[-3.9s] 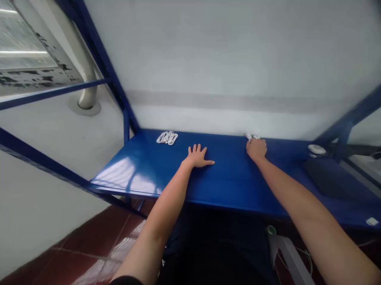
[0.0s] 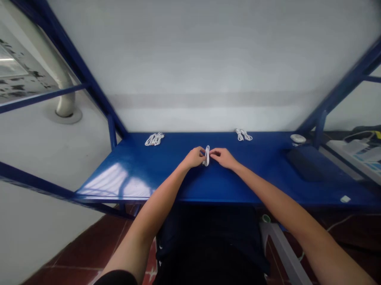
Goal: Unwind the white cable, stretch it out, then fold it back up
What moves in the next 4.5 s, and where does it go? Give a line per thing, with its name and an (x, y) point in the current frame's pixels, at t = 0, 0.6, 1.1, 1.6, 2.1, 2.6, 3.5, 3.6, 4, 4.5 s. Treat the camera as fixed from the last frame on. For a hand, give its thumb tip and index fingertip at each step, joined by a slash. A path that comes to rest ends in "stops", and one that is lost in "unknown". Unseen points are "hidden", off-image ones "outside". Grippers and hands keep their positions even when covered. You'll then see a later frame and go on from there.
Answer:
white cable: (207, 156) (207, 156) (207, 156) (206, 157) (209, 156) (209, 152) (200, 154) stops
left hand: (206, 158)/(206, 154) (206, 158)/(206, 154) (206, 158)/(208, 159) (206, 159)/(207, 160) (198, 157)/(201, 155) (181, 155)/(182, 151) (152, 159)/(151, 157) (151, 159)/(150, 156) (152, 159)/(151, 156) (173, 157)/(174, 153)
right hand: (211, 155)/(207, 155) (208, 155)/(208, 155) (208, 156)/(208, 151) (208, 155)/(209, 155) (217, 156)/(218, 158) (230, 154)/(232, 154) (249, 154)/(248, 154) (250, 154)/(249, 154) (251, 154)/(250, 154) (229, 155)/(229, 157)

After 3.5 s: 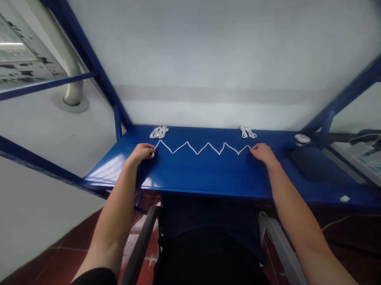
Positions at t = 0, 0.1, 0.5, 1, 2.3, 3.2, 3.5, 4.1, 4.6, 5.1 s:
white cable: (204, 148) (204, 148) (204, 147) (204, 148) (209, 149) (210, 146) (209, 146) (211, 147) stops
left hand: (156, 151)/(155, 149) (156, 151)/(154, 148) (157, 151)/(156, 148) (177, 150)/(178, 147) unknown
right hand: (252, 152)/(251, 151) (253, 152)/(252, 151) (254, 152)/(253, 151) (232, 151)/(232, 153) (212, 149)/(218, 152) (212, 136)/(209, 144) (209, 137)/(209, 147) (211, 137)/(213, 146) (212, 138)/(211, 149) (214, 135)/(216, 150)

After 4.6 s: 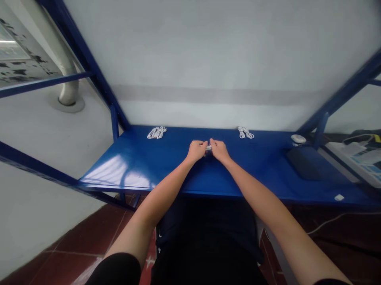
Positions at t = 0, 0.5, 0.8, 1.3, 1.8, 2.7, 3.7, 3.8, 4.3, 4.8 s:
white cable: (209, 147) (211, 148) (211, 147) (210, 148) (211, 149) (213, 150) (210, 144) (212, 143) (205, 138) (202, 136)
left hand: (207, 141)/(206, 151) (213, 142)/(207, 150) (211, 142)/(208, 147) (208, 138)/(204, 148) (212, 142)/(207, 154) (216, 153)/(211, 156) (212, 145)/(207, 153) (213, 144)/(208, 153) (206, 138)/(208, 145) (203, 137)/(203, 146)
right hand: (210, 139)/(209, 149) (212, 136)/(213, 150) (213, 134)/(212, 148) (213, 136)/(212, 149) (211, 139)/(209, 150) (213, 141)/(217, 150) (257, 150)/(255, 153) (256, 147)/(254, 150) (213, 149)/(214, 152) (206, 151)/(205, 154)

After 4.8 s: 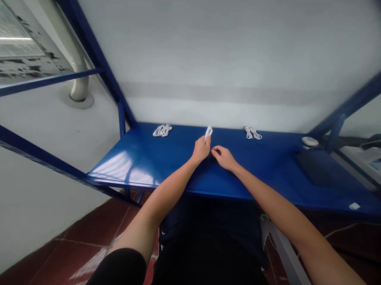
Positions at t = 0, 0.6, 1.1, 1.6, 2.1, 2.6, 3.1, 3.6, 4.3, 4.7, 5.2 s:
white cable: (208, 135) (210, 134) (214, 138) (224, 148) (221, 145) stops
left hand: (209, 136)/(208, 145) (211, 135)/(209, 143) (215, 139)/(212, 146) (225, 147)/(220, 156) (220, 148)/(218, 148) (218, 151)/(216, 149) (218, 153)/(216, 151) (220, 154)/(217, 152) (218, 149)/(216, 149) (221, 147)/(219, 152) (222, 146)/(219, 151)
right hand: (212, 151)/(211, 153) (211, 153)/(212, 155) (211, 158)/(213, 159) (218, 149)/(219, 148) (218, 148)/(220, 148) (216, 147)/(220, 150) (216, 152)/(219, 154) (218, 151)/(221, 153) (218, 146)/(220, 148) stops

